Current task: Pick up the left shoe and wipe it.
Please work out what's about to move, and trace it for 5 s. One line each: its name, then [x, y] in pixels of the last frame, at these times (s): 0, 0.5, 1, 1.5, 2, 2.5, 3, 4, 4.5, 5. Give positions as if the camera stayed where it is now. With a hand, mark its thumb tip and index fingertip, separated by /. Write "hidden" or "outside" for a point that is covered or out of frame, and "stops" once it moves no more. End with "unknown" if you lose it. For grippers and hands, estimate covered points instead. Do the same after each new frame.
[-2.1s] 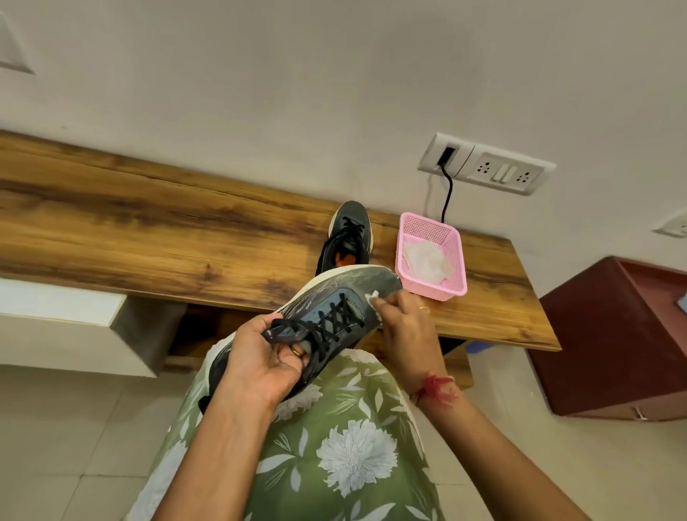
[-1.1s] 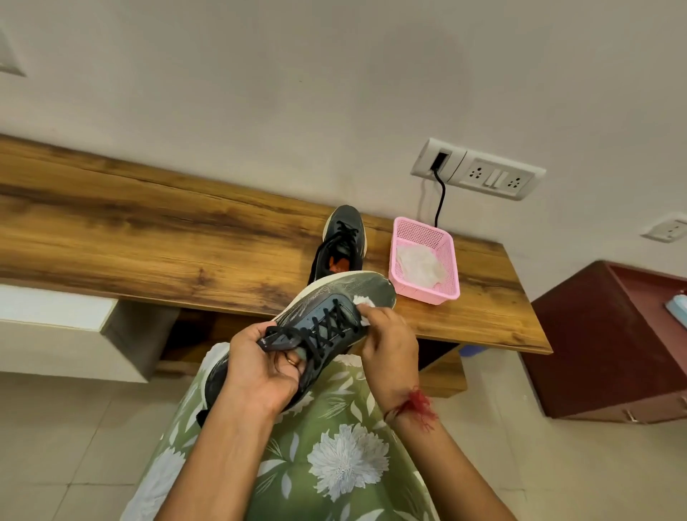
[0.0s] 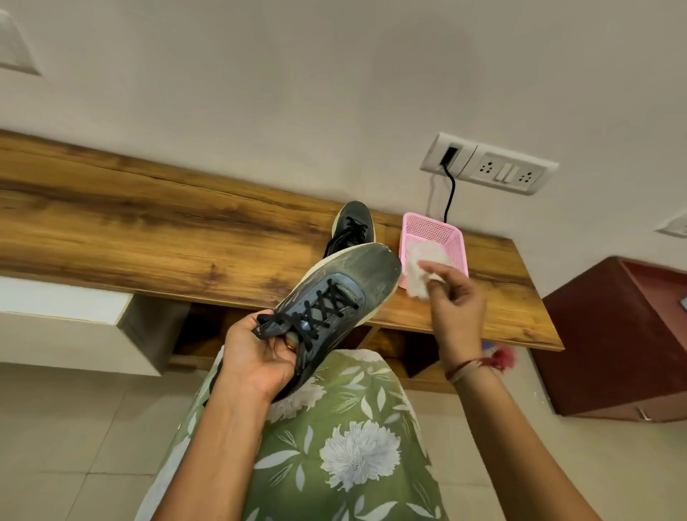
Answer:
dark grey sneaker with white sole: [318, 308] [311, 312] [317, 304] [320, 285] [306, 311] [301, 313] [306, 317] [303, 319] [324, 313] [325, 320]
crumpled white wipe: [421, 279] [372, 285] [413, 282] [365, 304] [415, 250] [361, 277] [395, 290] [342, 296] [322, 315] [365, 292]
left hand: [282, 313]/[295, 306] [278, 321]/[283, 318] [278, 316]/[288, 311] [273, 310]/[296, 298] [306, 313]/[302, 308] [314, 327]/[294, 326] [327, 320]/[316, 315] [302, 326]/[302, 297] [323, 333]/[323, 323] [329, 342]/[330, 305]
right hand: [430, 280]/[419, 262] [377, 314]/[367, 288] [418, 290]/[412, 275] [365, 300]/[363, 286] [422, 266]/[415, 244] [365, 306]/[354, 280] [399, 314]/[397, 283] [357, 326]/[334, 302] [351, 336]/[326, 314] [390, 313]/[374, 287]

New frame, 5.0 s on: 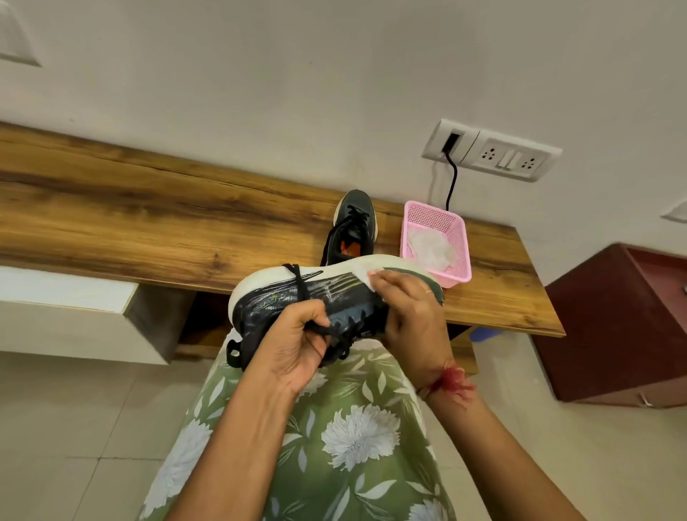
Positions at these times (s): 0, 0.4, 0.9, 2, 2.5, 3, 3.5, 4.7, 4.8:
crumpled white wipe: [366, 277] [369, 277] [333, 294] [376, 275] [466, 275] [404, 288] [408, 275] [358, 287] [390, 271]
left hand: [331, 325]/[332, 290] [347, 337]/[349, 319] [334, 334]/[344, 306] [332, 319]/[312, 315] [313, 308]/[291, 303] [314, 316]/[287, 317] [328, 324]/[306, 324] [315, 321]/[329, 285] [321, 316]/[319, 290]
right hand: [391, 298]/[375, 273] [389, 307]/[373, 274] [365, 319]/[341, 291] [394, 310]/[380, 278] [478, 290]/[471, 249] [413, 304]/[405, 289] [407, 300]/[406, 268] [383, 307]/[360, 285] [399, 291]/[387, 270]

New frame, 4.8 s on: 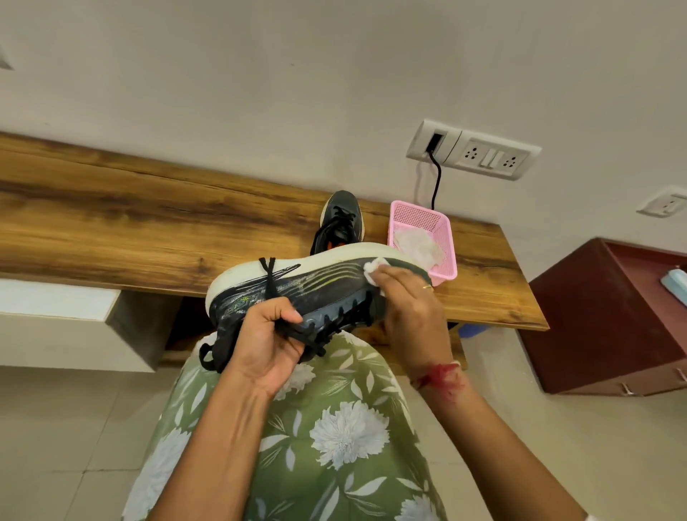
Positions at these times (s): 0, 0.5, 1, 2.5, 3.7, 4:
dark grey sneaker with white sole: [312, 294] [318, 299] [309, 295] [318, 288] [313, 304] [315, 308]
crumpled white wipe: [375, 271] [367, 263] [307, 281] [376, 257] [341, 256] [339, 246]
left hand: [306, 318]/[304, 291] [314, 321]/[304, 313] [312, 322]/[310, 317] [314, 317]/[308, 283] [345, 319]/[343, 325] [342, 328]/[334, 335]
right hand: [384, 290]/[372, 270] [384, 291]/[370, 263] [328, 307]/[310, 286] [395, 275]/[376, 240] [344, 254]/[334, 250] [339, 238]/[330, 240]

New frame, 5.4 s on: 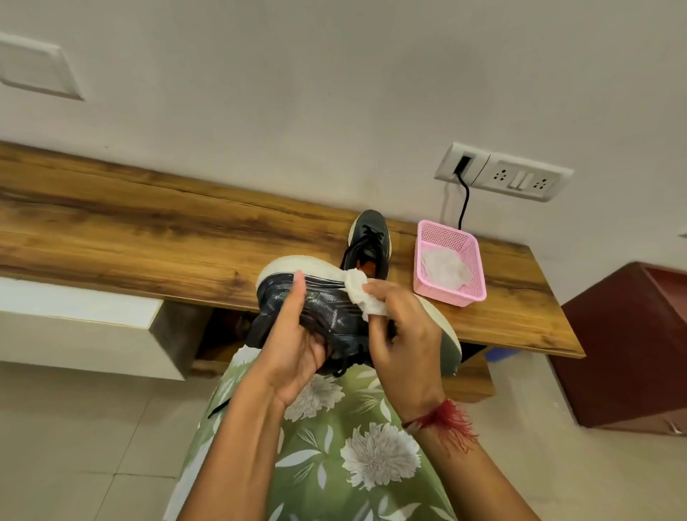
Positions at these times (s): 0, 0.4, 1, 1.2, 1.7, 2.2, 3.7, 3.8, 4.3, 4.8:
dark grey sneaker with white sole: hidden [353, 307] [350, 310] [343, 313] [354, 302] [358, 298] [368, 291] [368, 291] [380, 298] [378, 297]
crumpled white wipe: [364, 293] [383, 295] [354, 298] [342, 327] [383, 309] [348, 319] [349, 306] [382, 288] [351, 301] [352, 301]
right hand: [381, 308]/[367, 284] [393, 303]/[381, 285] [372, 316]/[348, 284] [364, 347]/[343, 320] [404, 326]/[385, 303] [365, 331]/[353, 315] [361, 323]/[353, 300] [404, 303]/[382, 277] [367, 323]/[352, 299] [366, 323]/[351, 299]

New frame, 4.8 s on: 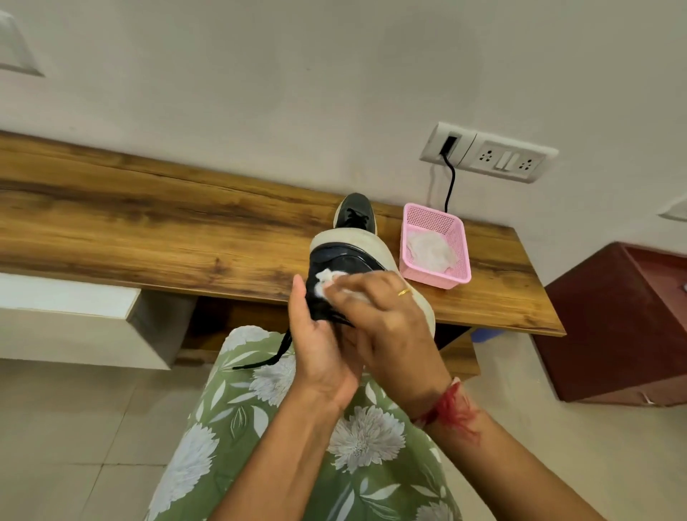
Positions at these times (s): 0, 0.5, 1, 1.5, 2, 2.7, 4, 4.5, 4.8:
dark grey sneaker with white sole: [357, 279] [354, 278] [354, 279] [351, 282] [358, 278] [361, 290] [359, 297] stops
crumpled white wipe: [330, 284] [356, 268] [335, 276] [348, 276] [353, 263] [371, 285] [368, 301] [385, 303] [388, 302]
left hand: [301, 276]/[371, 279] [312, 282]/[367, 275] [300, 280]/[356, 274] [294, 264]/[354, 264] [322, 268]/[369, 260] [304, 274]/[358, 270] [312, 287]/[359, 281] [312, 286]/[354, 277] [319, 284]/[362, 277]
right hand: [344, 305]/[329, 282] [370, 283]/[355, 257] [357, 293]/[340, 264] [375, 308]/[353, 270] [363, 282]/[351, 247] [390, 312]/[375, 269] [388, 331]/[368, 290] [402, 322]/[383, 286] [402, 330]/[387, 290]

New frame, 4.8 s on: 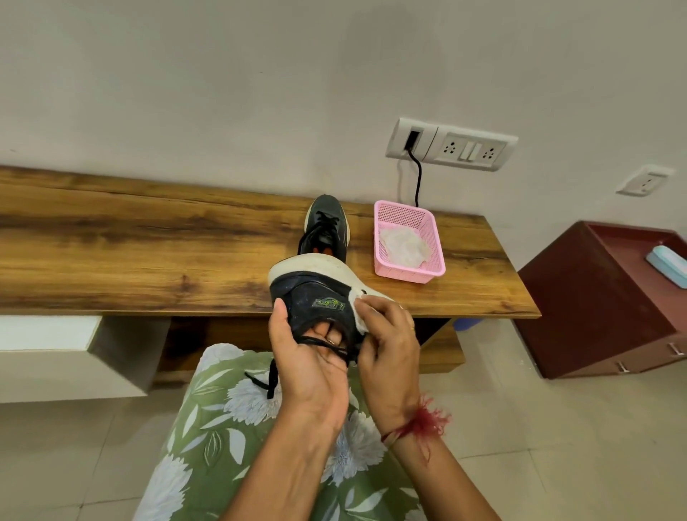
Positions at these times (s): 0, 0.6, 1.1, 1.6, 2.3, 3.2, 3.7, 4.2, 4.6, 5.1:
dark grey sneaker with white sole: [333, 304] [328, 305] [328, 307] [325, 307] [325, 310] [321, 318] [328, 317] [317, 323] [323, 322] [326, 321]
crumpled white wipe: [359, 306] [356, 311] [331, 316] [328, 314] [344, 312] [345, 328] [365, 331] [363, 329] [346, 335] [358, 316]
left hand: [283, 296]/[329, 283] [300, 288]/[332, 291] [301, 290]/[336, 296] [297, 291]/[331, 296] [294, 297]/[321, 306] [263, 302]/[310, 299] [273, 298]/[309, 292] [262, 305]/[304, 302] [270, 308]/[316, 306] [269, 305]/[318, 302]
right hand: [375, 334]/[356, 294] [369, 334]/[354, 303] [353, 336]/[334, 308] [348, 335]/[327, 309] [360, 335]/[343, 303] [356, 355]/[340, 315] [365, 348]/[359, 320] [372, 352]/[362, 320] [350, 347]/[336, 307] [371, 342]/[356, 299]

